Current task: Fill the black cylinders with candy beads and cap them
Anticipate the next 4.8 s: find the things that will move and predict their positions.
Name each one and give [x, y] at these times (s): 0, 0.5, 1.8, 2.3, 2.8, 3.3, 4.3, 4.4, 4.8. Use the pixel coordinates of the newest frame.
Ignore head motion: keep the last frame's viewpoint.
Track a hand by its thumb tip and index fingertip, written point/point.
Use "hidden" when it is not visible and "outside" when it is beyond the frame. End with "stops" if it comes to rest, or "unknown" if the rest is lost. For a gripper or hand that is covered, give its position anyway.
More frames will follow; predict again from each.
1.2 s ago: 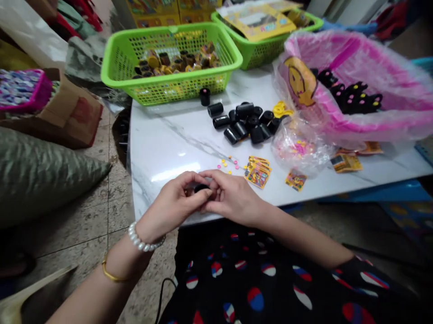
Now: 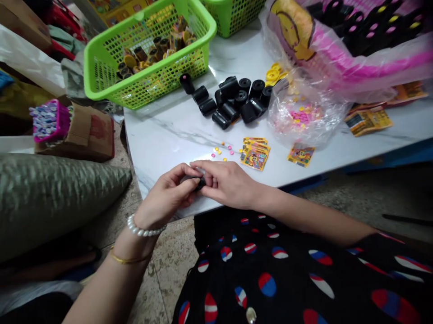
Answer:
black plastic cylinder: [199, 181] [196, 188] [193, 190] [195, 197] [196, 201] [195, 201] [277, 45] outside hidden
pink candy bead: [200, 179] hidden [193, 189] [196, 196] hidden hidden hidden outside hidden
left hand: [203, 180]/[200, 179] [195, 186]/[194, 185] [201, 199]/[201, 181] [202, 197]/[192, 197] [205, 201]/[195, 203] [206, 200]/[194, 204] [198, 200]/[196, 189] [195, 181]/[202, 170] [215, 123]/[221, 121]
right hand: [205, 190]/[192, 176] [202, 194]/[189, 179] [199, 189]/[190, 178] [191, 199]/[191, 187] [189, 195]/[192, 192] [186, 199]/[192, 195] [266, 63]/[269, 43] outside [231, 154]/[233, 154]

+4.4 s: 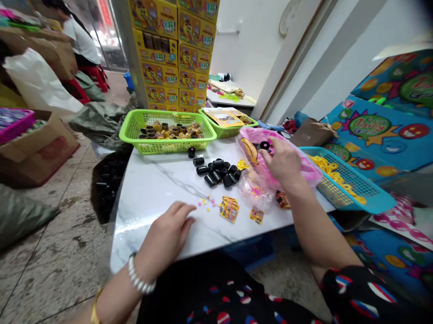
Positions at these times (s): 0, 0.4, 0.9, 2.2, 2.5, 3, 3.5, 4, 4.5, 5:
black plastic cylinder: [210, 180] [212, 180] [193, 191] [190, 229] [192, 226] [189, 225] [192, 226] [196, 225] hidden hidden
black plastic cylinder: [202, 170] [202, 170] [202, 170] [202, 170] [202, 170] [202, 170] [202, 170] [202, 170] [202, 170] [191, 191]
left hand: [192, 217]/[199, 210] [210, 181]/[213, 180] [195, 196]/[198, 186] [194, 232]/[192, 225] [195, 233]/[192, 226] [188, 223]/[191, 221] [197, 222]/[196, 233] [198, 218]/[195, 225] [207, 176]/[204, 165] [195, 197]/[193, 193]
right hand: [262, 150]/[267, 139] [217, 204]/[217, 206] [216, 201]/[216, 203] [190, 227]/[188, 227] [191, 228]/[187, 221] [190, 231]/[183, 218] [191, 232]/[186, 220] [200, 229]/[196, 220] [234, 174]/[232, 167] [213, 201]/[213, 202]

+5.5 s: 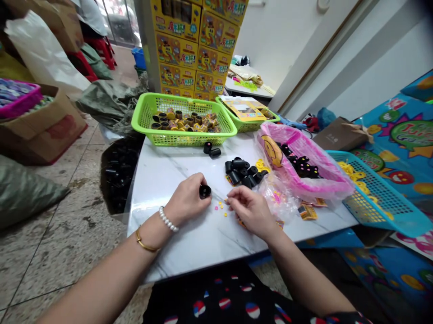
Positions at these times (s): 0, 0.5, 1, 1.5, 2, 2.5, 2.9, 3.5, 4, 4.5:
black plastic cylinder: [204, 191] [211, 195] [208, 195] [207, 197] [208, 197] [210, 195] [212, 196] [209, 191] [210, 198] [207, 191]
left hand: [206, 196]/[207, 190] [213, 204]/[212, 196] [213, 205]/[215, 197] [213, 207]/[212, 199] [213, 186]/[211, 202] [218, 189]/[213, 202] [220, 196]/[216, 203] [218, 203]/[219, 189] [220, 206]/[221, 187] [218, 201]/[214, 187]
right hand: [228, 200]/[227, 199] [221, 196]/[221, 194] [215, 194]/[212, 192] [212, 197]/[210, 194] [212, 197]/[209, 193] [213, 201]/[210, 186] [215, 201]/[208, 192] [220, 197]/[212, 185] [231, 218]/[229, 211] [229, 210]/[227, 212]

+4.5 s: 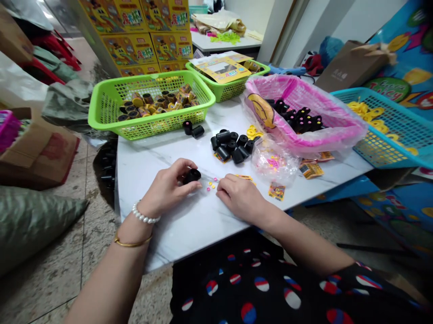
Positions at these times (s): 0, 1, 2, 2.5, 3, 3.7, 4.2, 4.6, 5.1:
black plastic cylinder: [192, 176] [195, 183] [195, 180] [193, 181] [200, 219] [198, 221] [197, 223] [198, 221] [205, 218]
left hand: [203, 185]/[197, 171] [195, 191]/[199, 179] [197, 188]/[199, 177] [196, 189]/[199, 179] [200, 228]/[196, 218] [202, 226]/[200, 215] [202, 225]/[202, 217] [195, 224]/[194, 206] [206, 212]/[203, 214]
right hand: [220, 191]/[219, 192] [199, 178]/[200, 176] [258, 136]/[258, 141] [268, 121]/[270, 117] [203, 214]/[202, 212] [197, 219]/[200, 213] [195, 219]/[200, 213] [207, 230]/[199, 210] [207, 230]/[196, 214]

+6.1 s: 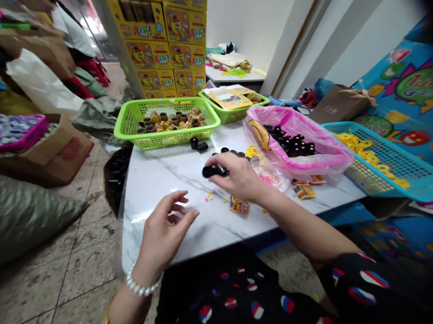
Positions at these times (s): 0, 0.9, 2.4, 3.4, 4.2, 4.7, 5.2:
black plastic cylinder: [210, 171] [199, 214] [202, 214] [204, 211] [203, 213] [207, 216] [220, 211]
yellow candy bead: hidden hidden hidden [202, 212] [203, 213] [212, 212] [221, 211]
left hand: [196, 210]/[188, 194] [202, 219]/[200, 209] [205, 213]/[209, 207] [206, 209]/[209, 206] [205, 207]/[211, 209] [209, 211]/[212, 208] [200, 211]/[203, 206]
right hand: [211, 177]/[205, 169] [224, 199]/[224, 203] [200, 225]/[202, 207] [205, 220]/[203, 212] [207, 222]/[204, 213] [207, 222]/[206, 212] [222, 215]/[217, 201]

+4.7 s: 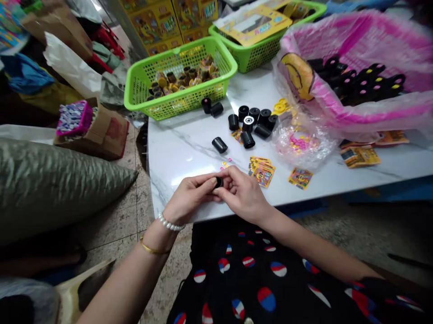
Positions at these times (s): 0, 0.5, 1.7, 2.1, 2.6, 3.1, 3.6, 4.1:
black plastic cylinder: [218, 183] [230, 179] hidden hidden hidden hidden hidden hidden
black plastic cylinder: [220, 145] [220, 145] [220, 143] [208, 184] [204, 189] [204, 189] [203, 189] [206, 192]
yellow candy bead: [221, 179] [231, 179] hidden hidden hidden hidden hidden hidden
left hand: [219, 179]/[224, 175] [208, 179]/[215, 173] [224, 147]/[222, 141] [205, 193]/[206, 179] [206, 195]/[203, 183] [202, 199]/[209, 185] [200, 195]/[210, 183] [199, 180]/[209, 182]
right hand: [218, 188]/[217, 179] [231, 184]/[226, 168] [227, 154]/[228, 156] [226, 179]/[228, 176] [206, 189]/[202, 187] [206, 188]/[201, 188] [206, 189]/[203, 188] [208, 197]/[200, 180]

